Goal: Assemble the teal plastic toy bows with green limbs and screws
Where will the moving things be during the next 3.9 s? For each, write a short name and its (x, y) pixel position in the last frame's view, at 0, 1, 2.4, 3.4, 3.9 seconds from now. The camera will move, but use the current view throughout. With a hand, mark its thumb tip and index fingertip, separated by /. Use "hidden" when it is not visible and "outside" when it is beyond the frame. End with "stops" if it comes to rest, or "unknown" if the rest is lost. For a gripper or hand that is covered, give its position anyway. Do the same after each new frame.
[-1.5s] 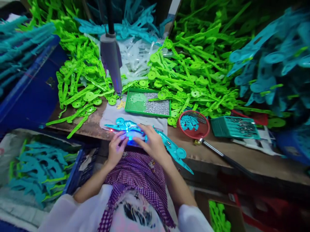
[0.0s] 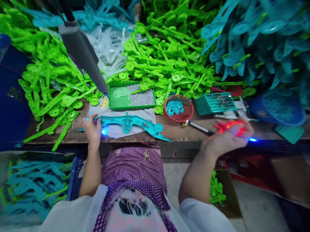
left hand: (99, 118)/(97, 114) (141, 148)/(144, 144) (111, 111)/(115, 111) (121, 147)/(126, 144) (116, 139)/(117, 137)
right hand: (239, 124)/(237, 117) (144, 144)/(142, 152) (142, 133)/(142, 138) (126, 150)/(123, 136) (125, 142)/(124, 144)

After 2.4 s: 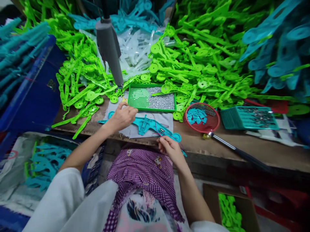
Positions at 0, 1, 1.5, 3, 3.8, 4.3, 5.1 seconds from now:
left hand: (131, 111)/(134, 111) (139, 148)/(144, 146) (134, 139)/(135, 138) (139, 123)/(140, 119) (141, 124)/(142, 117) stops
right hand: (159, 138)/(158, 143) (142, 152)/(140, 137) (145, 143)/(142, 146) (156, 132)/(154, 137) (155, 133)/(155, 132) (156, 133)/(156, 135) (157, 133)/(157, 135)

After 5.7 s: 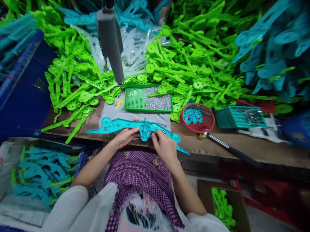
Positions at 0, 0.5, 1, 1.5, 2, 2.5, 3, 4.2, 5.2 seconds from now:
left hand: (140, 127)/(141, 119) (142, 131)/(140, 118) (142, 131)/(140, 118) (143, 130)/(144, 126) (131, 134)/(132, 128) (134, 124)/(134, 125) (132, 126)/(131, 127) (132, 126)/(133, 126) (122, 116)/(123, 119)
right hand: (153, 134)/(153, 137) (152, 134)/(152, 136) (154, 134)/(153, 135) (147, 126)/(146, 129) (149, 128)/(148, 131) (154, 132)/(150, 126) (152, 132)/(148, 131) (156, 133)/(148, 132) (153, 138)/(149, 129)

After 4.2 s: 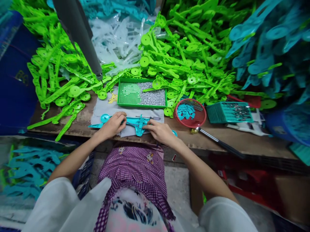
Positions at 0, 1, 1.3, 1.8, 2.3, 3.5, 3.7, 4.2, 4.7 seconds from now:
left hand: (125, 122)/(126, 122) (115, 112)/(116, 115) (91, 111)/(89, 112) (77, 105)/(77, 108) (83, 111)/(85, 105) (90, 113)/(87, 102) (75, 123)/(67, 116) (73, 118)/(74, 116) (73, 119)/(74, 116)
right hand: (149, 129)/(142, 128) (146, 134)/(143, 125) (142, 141)/(144, 127) (150, 126)/(152, 129) (141, 132)/(142, 124) (147, 129)/(148, 124) (145, 134)/(147, 126) (110, 123)/(108, 120) (101, 111)/(102, 111)

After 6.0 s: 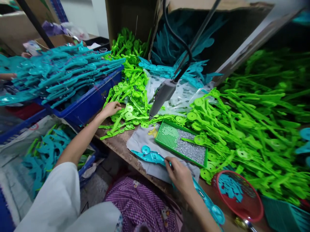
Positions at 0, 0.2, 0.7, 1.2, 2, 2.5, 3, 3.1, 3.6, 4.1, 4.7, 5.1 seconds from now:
teal plastic bow body: (176, 170) (177, 170) (177, 169) (178, 171) (179, 171) (178, 170) (182, 173) (183, 174) (180, 174) stops
green plastic limb with disc end: hidden hidden hidden hidden hidden hidden hidden (119, 114) (149, 146) (152, 149) (152, 153) (150, 152)
left hand: (122, 109)/(122, 108) (123, 113)/(122, 112) (125, 116)/(124, 109) (135, 96)/(132, 93) (131, 107)/(133, 107) (126, 109)/(122, 105) (118, 103)/(118, 107) (120, 108)/(120, 112) (143, 165)/(145, 162) (146, 119)/(150, 121) (149, 122)/(148, 126) (149, 117)/(155, 121)
right hand: (164, 159)/(163, 158) (163, 159)/(162, 159) (163, 161)/(162, 160) (162, 164)/(160, 163) (162, 163)/(161, 163) (167, 169)/(165, 166) (162, 171)/(159, 167) (159, 168)/(156, 166) (156, 165)/(152, 158) (160, 164)/(155, 160) (161, 166)/(155, 161) (159, 167)/(153, 162)

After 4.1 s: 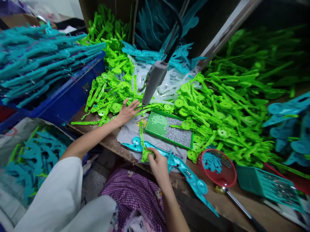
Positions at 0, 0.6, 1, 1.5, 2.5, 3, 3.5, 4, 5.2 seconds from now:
green plastic limb with disc end: (142, 140) (143, 144) (141, 143) (138, 129) (136, 129) (134, 129) (136, 127) stops
green plastic limb with disc end: hidden hidden hidden hidden hidden hidden hidden (205, 144) (212, 146)
left hand: (134, 112)/(139, 113) (138, 114)/(137, 118) (137, 109)/(144, 113) (126, 138)/(130, 134) (127, 148)/(130, 143) (128, 148)/(130, 144) (133, 165)/(136, 164) (134, 147)/(135, 145) (154, 169)/(161, 169)
right hand: (150, 154)/(146, 150) (151, 156)/(146, 152) (150, 157)/(144, 153) (142, 136)/(140, 135) (138, 137)/(137, 138) (137, 138)/(137, 136) (192, 169)/(189, 167) (201, 137)/(198, 135) (200, 158)/(196, 146)

